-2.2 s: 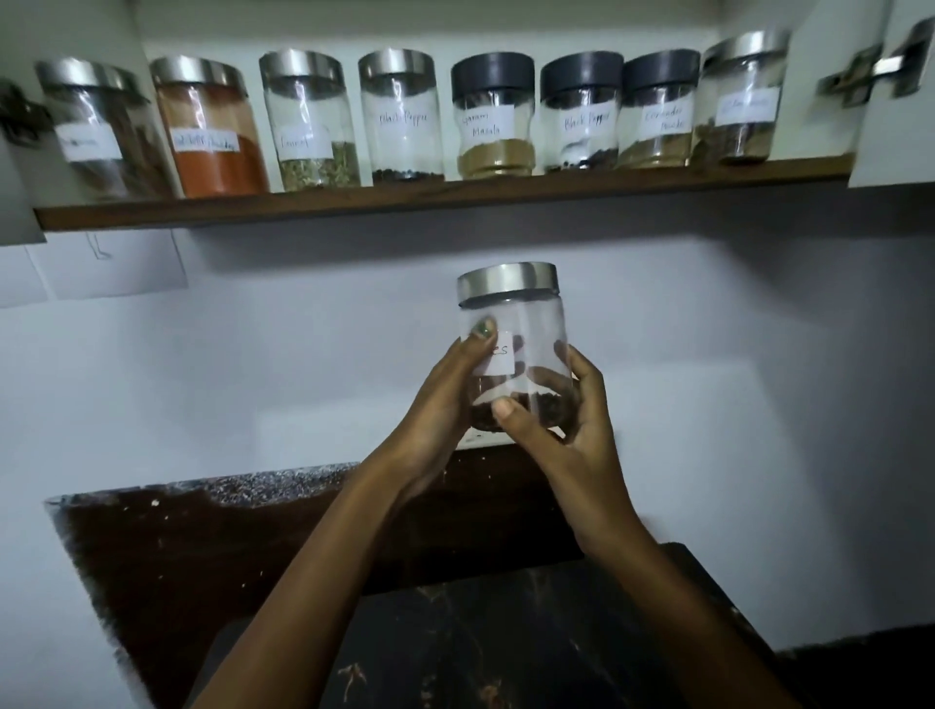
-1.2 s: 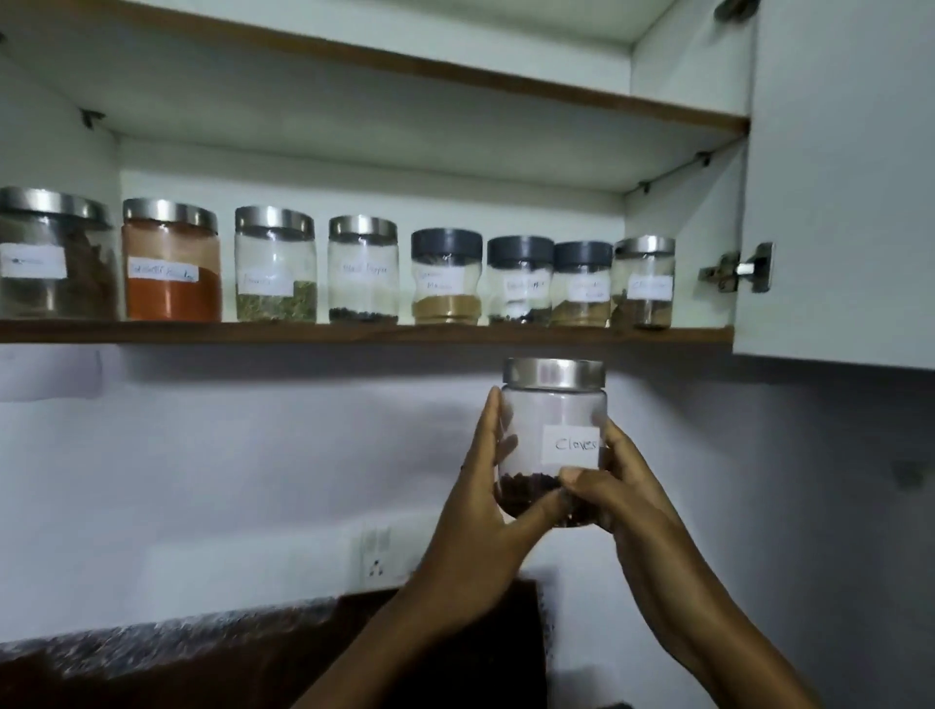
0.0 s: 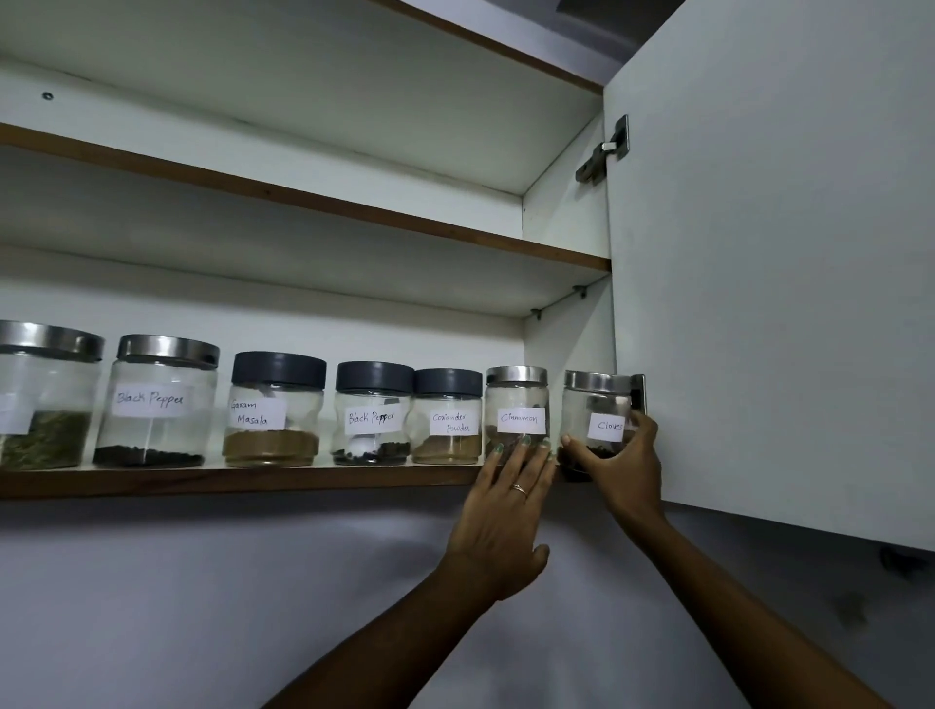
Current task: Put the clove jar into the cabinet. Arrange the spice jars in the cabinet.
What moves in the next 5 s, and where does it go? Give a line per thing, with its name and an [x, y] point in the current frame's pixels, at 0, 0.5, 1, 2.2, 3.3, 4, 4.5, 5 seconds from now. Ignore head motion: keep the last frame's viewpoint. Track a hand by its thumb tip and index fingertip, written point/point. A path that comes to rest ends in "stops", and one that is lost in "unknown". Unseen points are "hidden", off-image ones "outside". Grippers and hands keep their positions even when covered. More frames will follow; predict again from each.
steel-lid cloves jar: [596, 421] [572, 415] [579, 415] hidden hidden hidden hidden hidden
left hand: [558, 529]/[555, 440] [544, 527]/[543, 445] [528, 531]/[529, 465] outside outside outside outside outside
right hand: [562, 440]/[619, 407] [550, 430]/[591, 411] [567, 455]/[572, 442] outside outside outside outside outside

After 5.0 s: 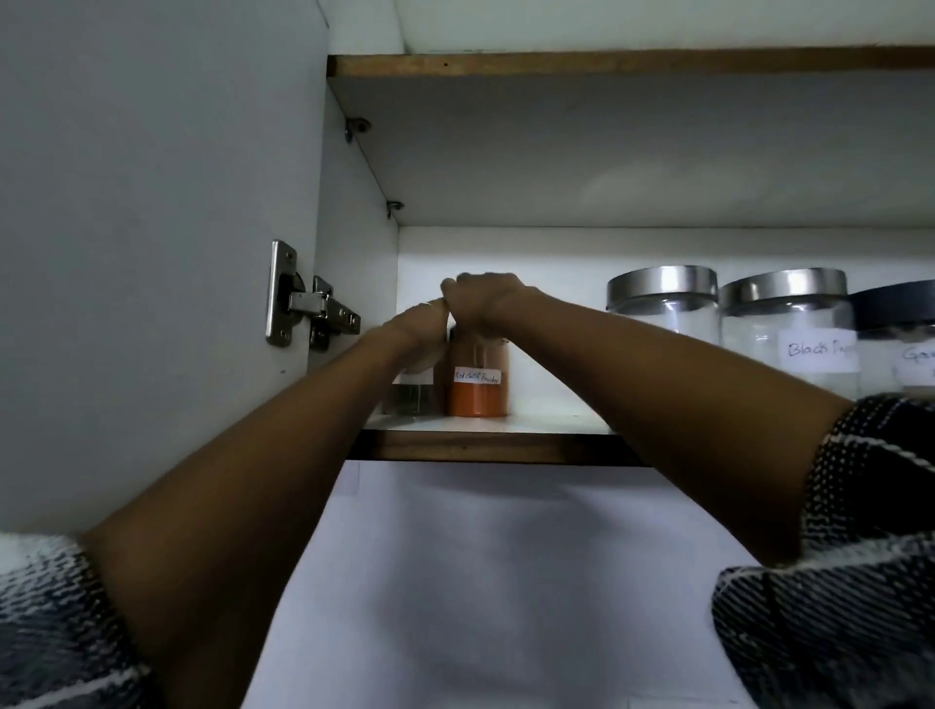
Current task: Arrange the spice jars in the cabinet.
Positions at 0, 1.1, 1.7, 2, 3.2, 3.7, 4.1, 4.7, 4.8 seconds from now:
steel-lid jar of dark brown spice: [415, 377] [416, 355] stops
steel-lid fennel jar: [665, 310] [673, 352] [675, 352] [659, 354] [548, 370] [548, 373] [555, 360] stops
steel-lid black pepper jar: [789, 336] [789, 336] [778, 357] [753, 357] [609, 371] [601, 373] stops
left hand: [446, 337]/[448, 311] [731, 258]/[707, 250] [661, 262]/[702, 256] [635, 274]/[674, 280] [537, 340]/[566, 318] [527, 370]/[559, 322] [554, 357]/[557, 288] [857, 218]/[833, 227] [924, 214]/[889, 222]
right hand: [452, 328]/[451, 288] [873, 225]/[806, 227] [896, 287]/[808, 279] [857, 291]/[770, 275] [649, 334]/[629, 339] [626, 344]/[609, 344] [635, 347]/[601, 319] outside outside

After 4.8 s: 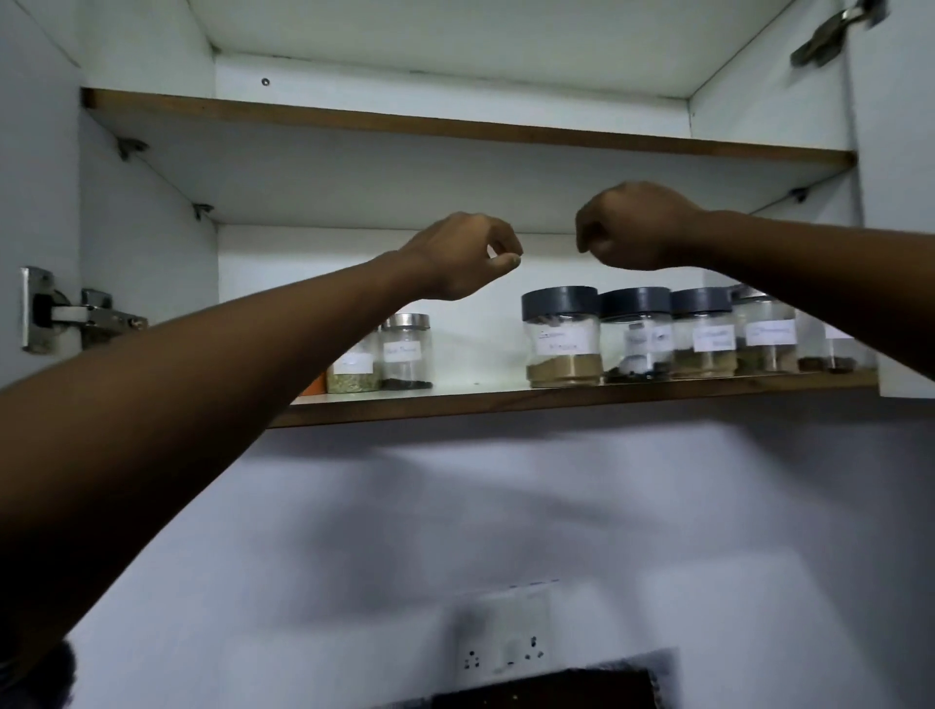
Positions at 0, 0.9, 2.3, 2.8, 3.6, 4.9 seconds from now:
dark-lid garam masala jar: [562, 336] [560, 341] [466, 354] stops
dark-lid black pepper jar: [637, 335] [628, 338] [514, 350] stops
dark-lid coriander powder jar: [703, 333] [703, 333] [703, 333] [703, 333] [707, 334] [574, 345]
steel-lid cinnamon jar: [765, 332] [765, 332] [765, 332] [765, 332] [776, 327] [627, 341]
left hand: [520, 250]/[519, 251] [551, 295]/[566, 301] [444, 341]/[465, 309] [565, 276]/[571, 278] [712, 288]/[711, 289] [551, 325]/[564, 313]
right hand: [595, 238]/[583, 248] [658, 305]/[621, 303] [526, 339]/[507, 326] [586, 299]/[578, 305] [807, 312]/[779, 296] [646, 329]/[627, 312]

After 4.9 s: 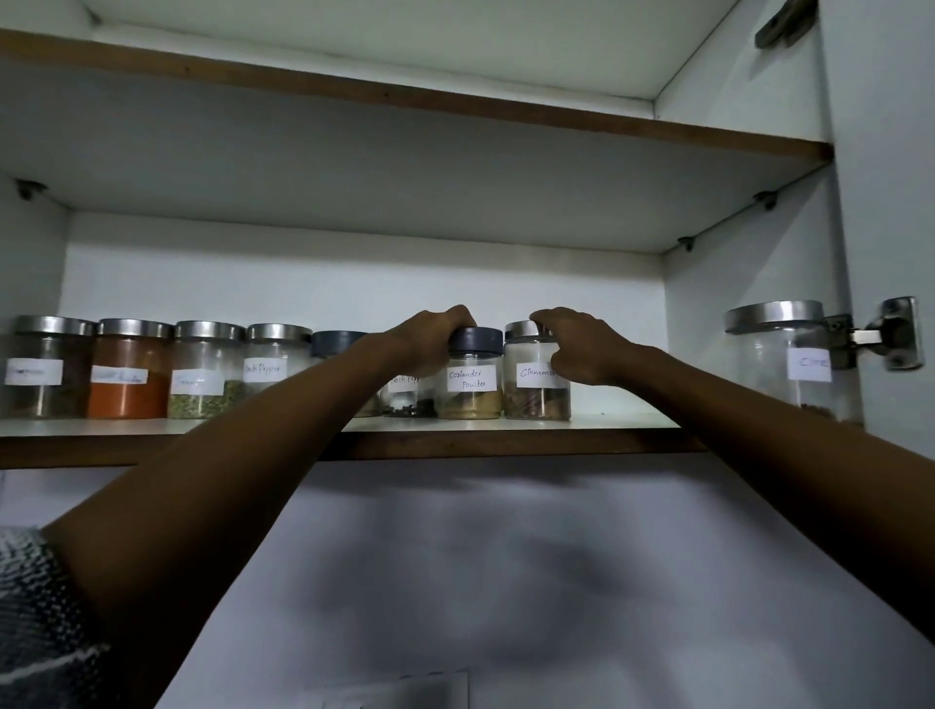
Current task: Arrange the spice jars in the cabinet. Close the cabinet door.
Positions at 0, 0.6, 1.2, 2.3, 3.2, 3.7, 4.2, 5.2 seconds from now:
steel-lid cloves jar: [782, 361] [782, 361] [782, 361] [753, 370] [607, 377] [589, 381] [601, 376] [601, 376]
left hand: [441, 346]/[464, 332] [445, 380]/[479, 323] [500, 333]/[507, 331] [692, 341]/[719, 305] [564, 365]/[588, 332] [550, 372]/[572, 325] [590, 346]/[602, 338] unknown
right hand: [559, 357]/[542, 334] [543, 370]/[528, 340] [566, 357]/[539, 341] [802, 340]/[748, 315] [628, 365]/[613, 342] [626, 376]/[593, 325] [636, 352]/[618, 331] unknown

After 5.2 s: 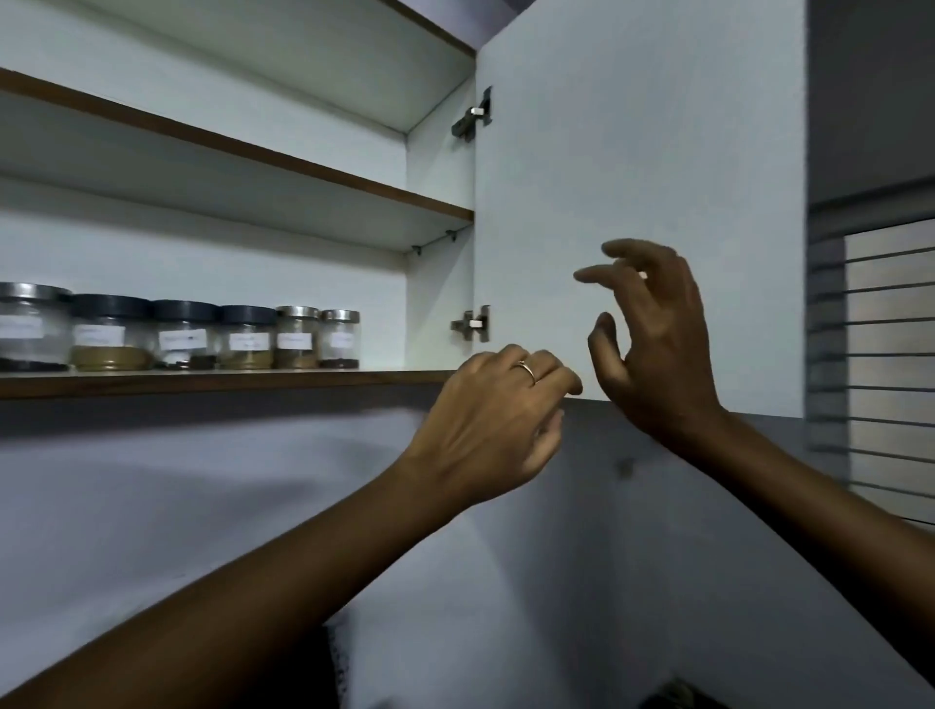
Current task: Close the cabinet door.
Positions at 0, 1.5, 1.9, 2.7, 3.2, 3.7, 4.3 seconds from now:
right-hinged wooden cabinet door: [640, 197] [652, 189] [566, 212] [336, 192] [318, 199] [319, 214] [315, 161]
left hand: [555, 411]/[568, 389] [783, 405]/[789, 314] [651, 414]/[667, 326] [222, 424]/[243, 334] [225, 421]/[221, 341] [229, 425]/[219, 340] [190, 403]/[194, 366]
right hand: [611, 320]/[588, 276] [749, 385]/[790, 324] [586, 411]/[645, 325] [202, 418]/[244, 349] [216, 403]/[250, 357] [217, 420]/[253, 362] [209, 398]/[199, 383]

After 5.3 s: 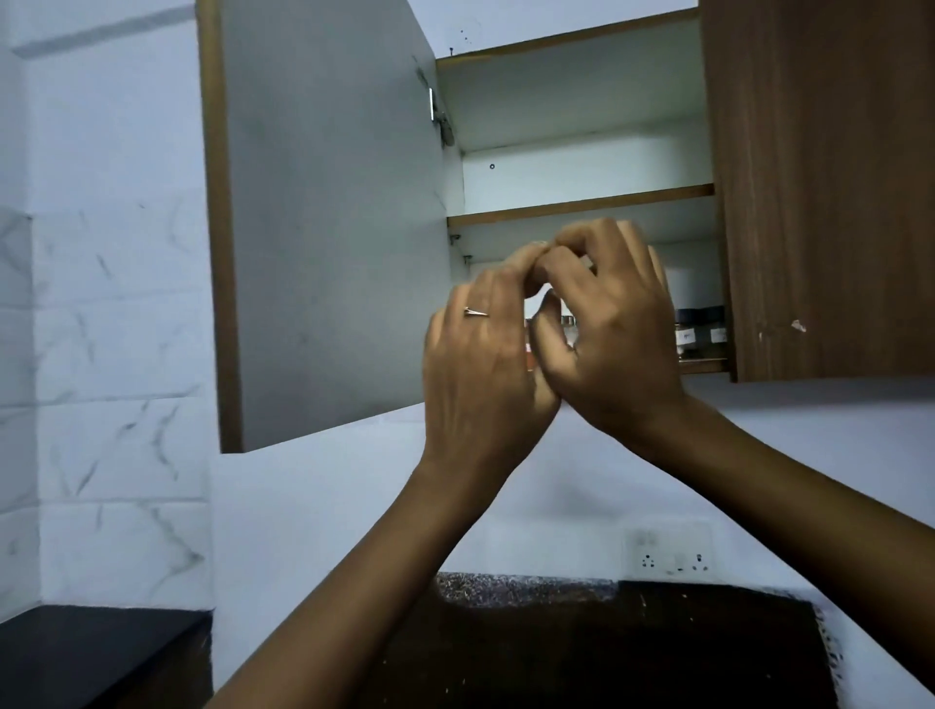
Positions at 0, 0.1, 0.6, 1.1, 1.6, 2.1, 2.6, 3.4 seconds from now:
left-hinged wooden cabinet door: [324, 212] [324, 212] [360, 188] [365, 186] [459, 185] [541, 198] [554, 219] [561, 236]
left hand: [543, 319]/[538, 256] [479, 321]/[475, 249] [253, 350]/[208, 296] [289, 373]/[273, 348] [511, 377]/[494, 338] [736, 407]/[644, 302] [755, 412]/[715, 340] [731, 399]/[697, 350]
right hand: [555, 302]/[535, 284] [498, 298]/[473, 276] [244, 343]/[248, 258] [228, 350]/[267, 241] [431, 328]/[480, 221] [669, 305]/[692, 256] [740, 338]/[763, 295] [713, 344]/[741, 308]

